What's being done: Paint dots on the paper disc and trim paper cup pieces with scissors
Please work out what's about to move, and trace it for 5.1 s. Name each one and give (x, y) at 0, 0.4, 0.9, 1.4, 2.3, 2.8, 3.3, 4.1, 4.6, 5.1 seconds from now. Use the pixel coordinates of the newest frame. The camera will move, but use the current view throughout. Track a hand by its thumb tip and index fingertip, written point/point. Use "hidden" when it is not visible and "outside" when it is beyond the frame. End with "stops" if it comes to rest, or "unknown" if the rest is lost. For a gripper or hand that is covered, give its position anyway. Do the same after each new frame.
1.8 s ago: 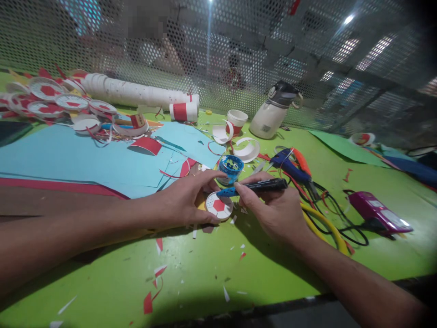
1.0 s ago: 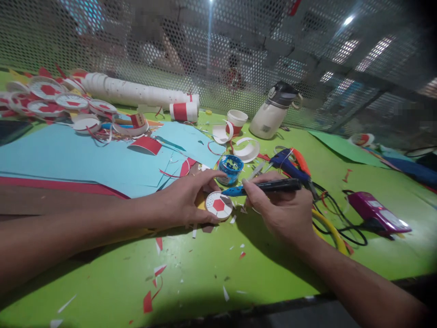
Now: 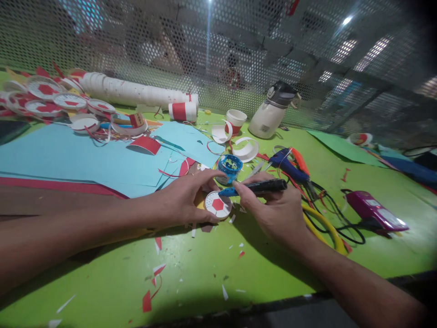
black marker with blue paint-covered tip: (254, 188) (254, 187) (268, 184) (264, 187) (251, 192) (251, 193) (250, 191) (256, 191) (255, 188) (252, 191)
right hand: (238, 186)/(243, 194) (237, 184)/(244, 194) (248, 179)/(252, 190) (247, 184)/(243, 184) (235, 191)/(239, 193) (235, 192)/(236, 193) (233, 190)/(239, 195) (239, 188)/(244, 192) (239, 188)/(243, 190) (237, 189)/(240, 191)

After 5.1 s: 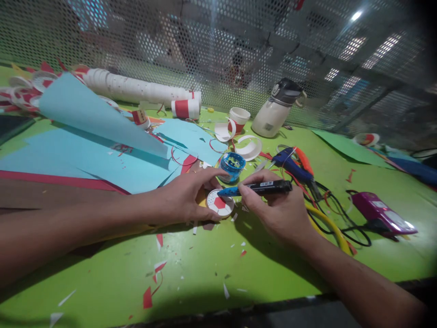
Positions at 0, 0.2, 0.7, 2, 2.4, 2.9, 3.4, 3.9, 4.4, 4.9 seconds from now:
right hand: (240, 188)/(242, 189) (239, 187)/(244, 190) (237, 186)/(245, 190) (243, 184)/(248, 189) (242, 185)/(247, 189) (242, 181)/(249, 193) (240, 182)/(250, 200) (245, 182)/(250, 192) (237, 187)/(243, 192) (236, 188)/(242, 191)

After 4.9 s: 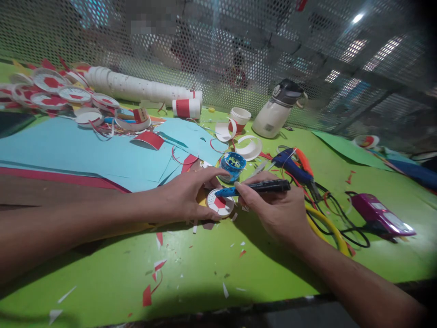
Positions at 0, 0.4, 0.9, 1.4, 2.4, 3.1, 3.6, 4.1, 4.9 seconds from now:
black marker with blue paint-covered tip: (253, 189) (253, 188) (253, 185) (289, 180) (269, 133) (248, 145) (239, 144) stops
white paper disc with red hexagon: (220, 202) (220, 203) (220, 203) (220, 202) (220, 202) (220, 202) (221, 200) (220, 204) (209, 204)
left hand: (223, 218)/(231, 178) (225, 216)/(231, 178) (227, 215)/(233, 180) (225, 217)/(231, 178) (229, 216)/(226, 188) (227, 215)/(227, 188) (223, 215)/(235, 184) (221, 222)/(234, 197) (214, 223)/(225, 212)
right hand: (237, 187)/(242, 191) (236, 184)/(243, 195) (237, 181)/(245, 193) (275, 167)/(270, 173) (259, 128)/(262, 155) (235, 148)/(236, 156) (264, 146)/(262, 161) (222, 194)/(212, 195) (212, 204)/(207, 211)

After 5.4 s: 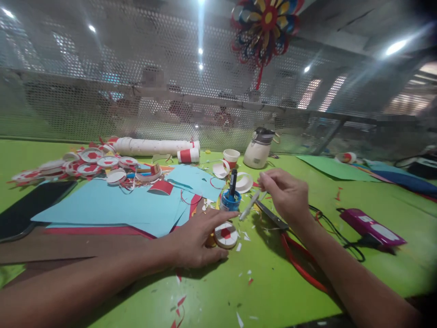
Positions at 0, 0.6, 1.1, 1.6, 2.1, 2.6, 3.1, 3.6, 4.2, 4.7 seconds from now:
black marker with blue paint-covered tip: (233, 184) (234, 183) (237, 188) (258, 178) (259, 199) (246, 207) (243, 211) (242, 212) (241, 213) (252, 203)
left hand: (225, 256)/(237, 215) (226, 250)/(234, 217) (226, 250)/(233, 212) (228, 247)/(233, 212) (228, 246)/(230, 208) (228, 250)/(231, 208) (233, 243)/(232, 208) stops
right hand: (261, 176)/(260, 187) (229, 185)/(229, 172) (233, 193)/(237, 194) (254, 177)/(254, 176) (253, 198)/(254, 200) (238, 206)/(239, 212) (235, 210)/(238, 216) (234, 212)/(236, 219) (233, 214)/(239, 226) (242, 200)/(249, 214)

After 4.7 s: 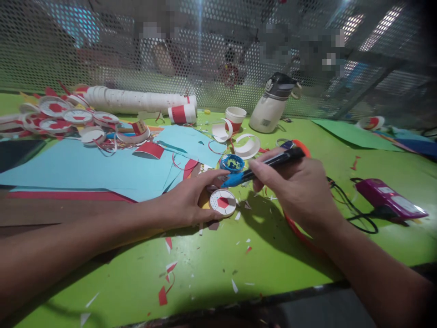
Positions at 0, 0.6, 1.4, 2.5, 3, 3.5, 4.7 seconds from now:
black marker with blue paint-covered tip: (263, 167) (251, 175) (247, 178) (268, 165) (259, 169) (251, 175) (243, 179)
left hand: (231, 213)/(233, 176) (231, 215)/(234, 180) (233, 215)/(234, 185) (229, 215)/(231, 178) (228, 217)/(229, 177) (228, 217)/(231, 175) (229, 216)/(232, 180)
right hand: (247, 163)/(254, 182) (239, 175)/(246, 188) (235, 179)/(242, 194) (251, 159)/(257, 174) (243, 168)/(247, 181) (241, 181)/(237, 179) (235, 182)/(230, 184)

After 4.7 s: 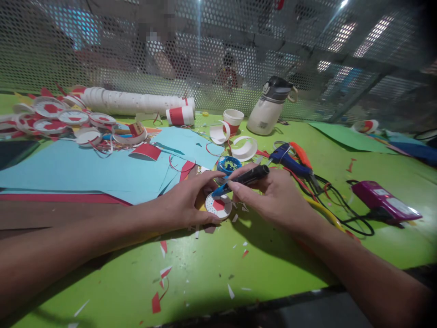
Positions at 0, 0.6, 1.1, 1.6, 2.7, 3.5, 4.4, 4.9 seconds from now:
black marker with blue paint-covered tip: (240, 181) (240, 181) (240, 181) (239, 183) (240, 183) (259, 168) (240, 181) (240, 181)
right hand: (231, 184)/(227, 187) (232, 183)/(227, 187) (232, 183)/(228, 187) (230, 186)/(227, 188) (229, 185)/(229, 190) (246, 166)/(251, 183) (230, 182)/(231, 188) (230, 182)/(230, 188)

